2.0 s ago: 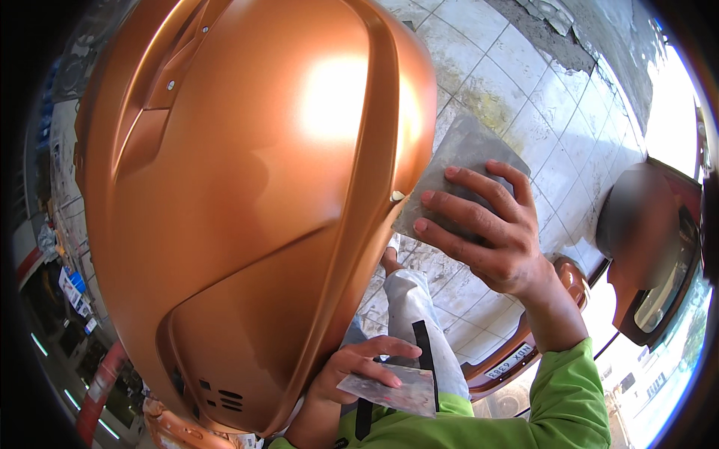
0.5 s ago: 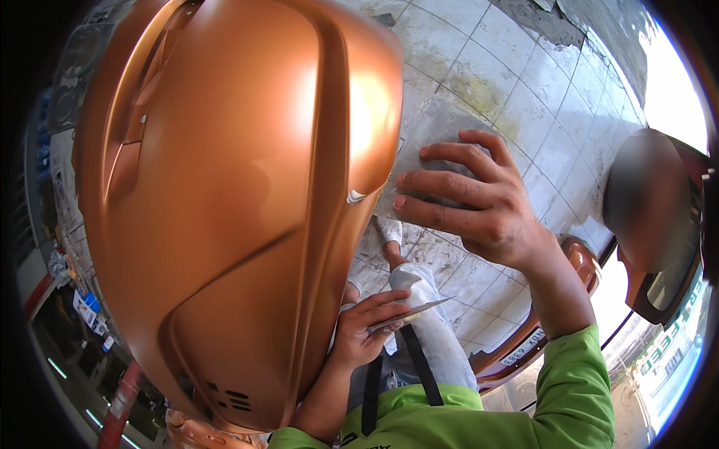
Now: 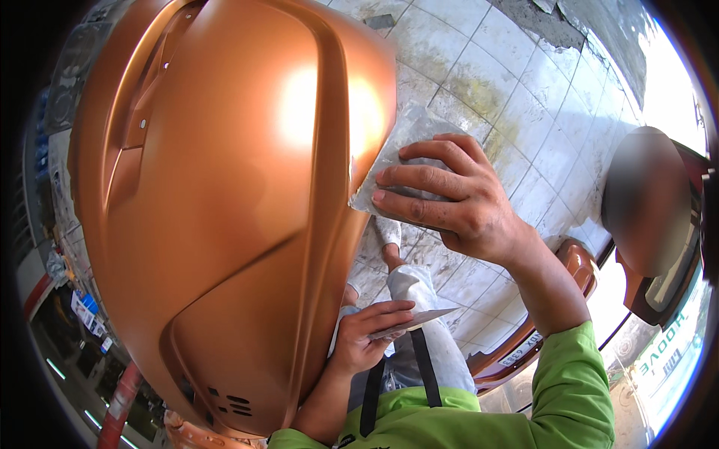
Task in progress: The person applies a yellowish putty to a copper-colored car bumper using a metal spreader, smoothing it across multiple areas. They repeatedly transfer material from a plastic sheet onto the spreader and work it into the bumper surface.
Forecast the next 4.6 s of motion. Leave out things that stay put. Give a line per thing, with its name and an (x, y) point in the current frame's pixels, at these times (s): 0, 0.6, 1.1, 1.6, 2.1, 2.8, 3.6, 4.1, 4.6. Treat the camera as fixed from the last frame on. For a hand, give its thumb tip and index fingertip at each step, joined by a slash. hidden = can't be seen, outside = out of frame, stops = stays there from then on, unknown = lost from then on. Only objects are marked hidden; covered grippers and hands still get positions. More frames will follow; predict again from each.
metal putty spreader: (413, 168) (459, 167) (431, 208) (491, 334) (487, 326) (430, 319) (530, 219) (442, 222) (418, 198)
metal sheet with yellow putty: (413, 323) (407, 322) (410, 339) (413, 315) (359, 369) (381, 362) (448, 220) (217, 319) (240, 314)
left hand: (404, 331)/(412, 313) (402, 327)/(409, 315) (412, 346)/(421, 335) (411, 330)/(414, 317) (357, 384)/(360, 367) (379, 387)/(365, 354) (447, 259)/(419, 218) (219, 342)/(164, 295) (220, 336)/(206, 294)
right hand: (420, 207)/(381, 197) (471, 174)/(454, 123) (442, 202)/(420, 150) (497, 336)/(506, 320) (497, 344)/(466, 328) (442, 331)/(424, 307) (524, 275)/(517, 252) (432, 259)/(431, 234) (396, 238)/(388, 218)

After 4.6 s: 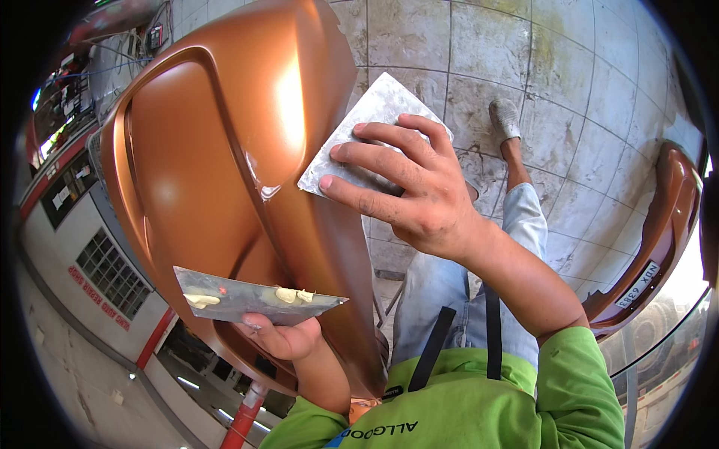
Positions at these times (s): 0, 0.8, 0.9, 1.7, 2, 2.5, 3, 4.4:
metal putty spreader: (374, 144) (381, 268) (383, 303) (410, 150) (358, 128) (371, 143) (366, 150) (405, 183)
metal sheet with yellow putty: (256, 300) (260, 302) (261, 305) (207, 298) (212, 291) (217, 293) (220, 291) (264, 269)
left hand: (234, 320)/(228, 289) (249, 333)/(225, 295) (254, 333)/(222, 295) (200, 310)/(173, 278) (201, 302)/(185, 260) (198, 309)/(211, 269) (204, 310)/(218, 269) (246, 297)/(230, 261)
right hand: (370, 198)/(327, 185) (396, 304)/(362, 311) (393, 343)/(365, 358) (418, 175)/(387, 138) (371, 149)/(341, 108) (391, 164)/(353, 124) (386, 164)/(349, 128) (440, 205)/(379, 173)

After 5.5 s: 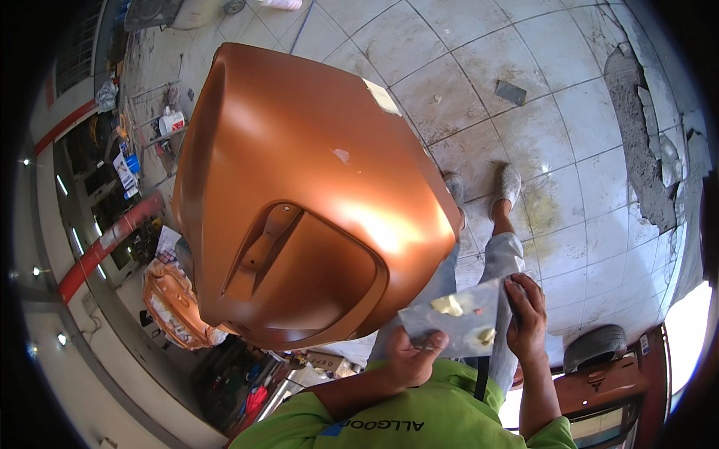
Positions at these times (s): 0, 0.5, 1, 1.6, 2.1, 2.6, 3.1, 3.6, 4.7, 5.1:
metal putty spreader: (511, 294) (484, 299) (462, 280) (399, 250) (397, 251) (397, 251) (387, 246) (334, 233) (353, 226) (450, 248)
metal sheet with yellow putty: (454, 320) (404, 306) (231, 318) (255, 285) (253, 273) (259, 283) (272, 295) (276, 292) (283, 296) (302, 300)
left hand: (441, 337)/(441, 320) (393, 327)/(388, 319) (217, 325)/(238, 311) (227, 287)/(256, 273) (250, 279)/(268, 271) (264, 285)/(270, 278) (258, 287)/(280, 292) (254, 291)/(280, 290) (269, 278)/(283, 295) (290, 309)/(293, 295)
right hand: (515, 319)/(507, 283) (477, 344)/(453, 325) (469, 304)/(445, 258) (393, 276)/(387, 233) (410, 274)/(394, 229) (412, 277)/(394, 225) (411, 275)/(379, 217) (359, 262)/(330, 200) (375, 255)/(344, 201) (467, 276)/(438, 233)

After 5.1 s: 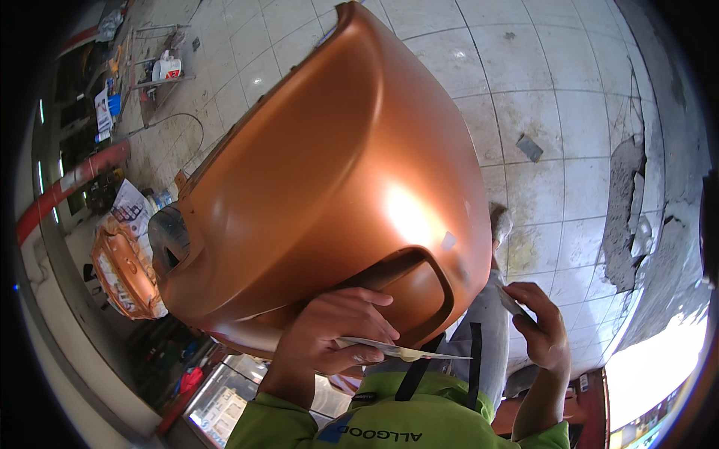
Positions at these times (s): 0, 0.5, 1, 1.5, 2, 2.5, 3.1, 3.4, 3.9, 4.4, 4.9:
metal putty spreader: (511, 302) (497, 330) (470, 331) (411, 344) (418, 362) (345, 445) outside outside outside (396, 436) outside
metal sheet with yellow putty: (402, 351) (408, 392) (385, 399) (365, 401) (342, 399) (324, 376) outside outside outside outside outside
left hand: (386, 360)/(386, 345) (395, 398)/(393, 385) (372, 399)/(371, 388) (353, 403)/(357, 385) (330, 400)/(346, 384) (325, 394)/(332, 375) outside outside outside outside outside
right hand: (518, 324)/(506, 289) (501, 348)/(485, 316) (474, 349)/(457, 316) (420, 369)/(405, 327) (428, 388)/(409, 337) (376, 447)/outside outside outside outside (388, 442)/(393, 428) outside

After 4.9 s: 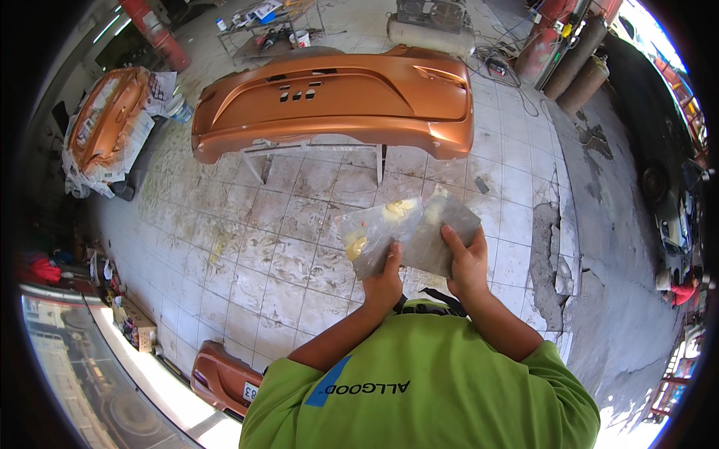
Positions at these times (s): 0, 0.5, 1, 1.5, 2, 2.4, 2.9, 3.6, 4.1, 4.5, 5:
metal putty spreader: (440, 233) (493, 292) (475, 325) (419, 356) (376, 347) (443, 347) (508, 339) (485, 319) (464, 352) (451, 360) (477, 356)
metal sheet with yellow putty: (379, 236) (443, 299) (439, 322) (383, 356) (321, 341) (392, 342) (472, 334) (458, 346) (408, 306) (454, 304) (398, 313)
left hand: (396, 251)/(393, 244) (456, 311)/(454, 302) (450, 336)/(448, 327) (395, 369)/(389, 355) (332, 351)/(331, 339) (397, 354)/(390, 336) (468, 326)/(468, 313) (446, 345)/(456, 350) (392, 306)/(402, 305) (455, 310)/(450, 297) (392, 315)/(393, 315)
right hand: (444, 227)/(453, 214) (493, 290)/(501, 273) (480, 322)/(485, 304) (417, 355)/(426, 334) (377, 345)/(386, 324) (444, 350)/(440, 334) (511, 343)/(504, 332) (481, 338)/(485, 318) (466, 360)/(472, 349) (441, 369)/(448, 346) (477, 364)/(479, 357)

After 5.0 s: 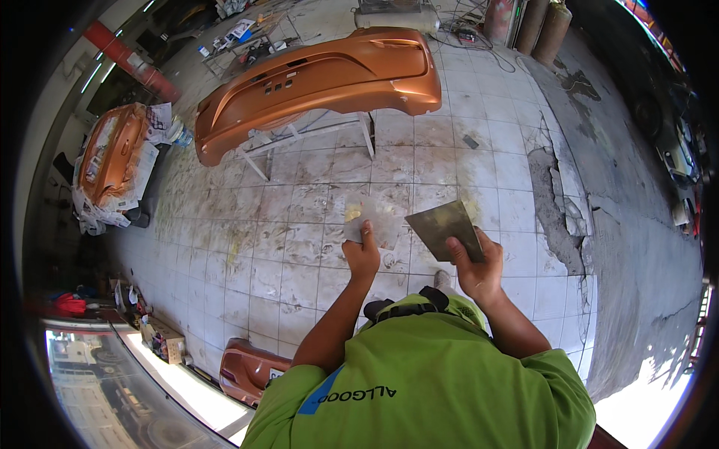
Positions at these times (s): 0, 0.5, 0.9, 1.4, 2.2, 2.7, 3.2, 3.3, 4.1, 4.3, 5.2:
metal putty spreader: (446, 231) (388, 274) (441, 264) (522, 237) (547, 155) (553, 130) (557, 80) (556, 75) (558, 60) (572, 56) (572, 87)
metal sheet with yellow putty: (373, 221) (354, 209) (347, 193) (422, 148) (527, 119) (525, 97) (534, 67) (534, 66) (537, 50) (528, 46) (533, 57)
left hand: (366, 221)/(371, 226) (341, 212)/(354, 213) (342, 195)/(343, 194) (428, 150)/(410, 147) (530, 124)/(527, 123) (532, 100)/(528, 102) (542, 73)/(540, 76) (543, 71)/(541, 74) (543, 57)/(541, 58) (528, 46)/(527, 49) (530, 54)/(528, 56)
right hand: (448, 239)/(451, 234) (386, 281)/(386, 273) (443, 269)/(443, 261) (529, 241)/(528, 226) (545, 127)/(539, 135) (557, 122)/(553, 126) (556, 75)/(557, 81) (556, 70)/(557, 75) (557, 55)/(559, 57) (574, 57)/(572, 56) (575, 82)/(567, 76)

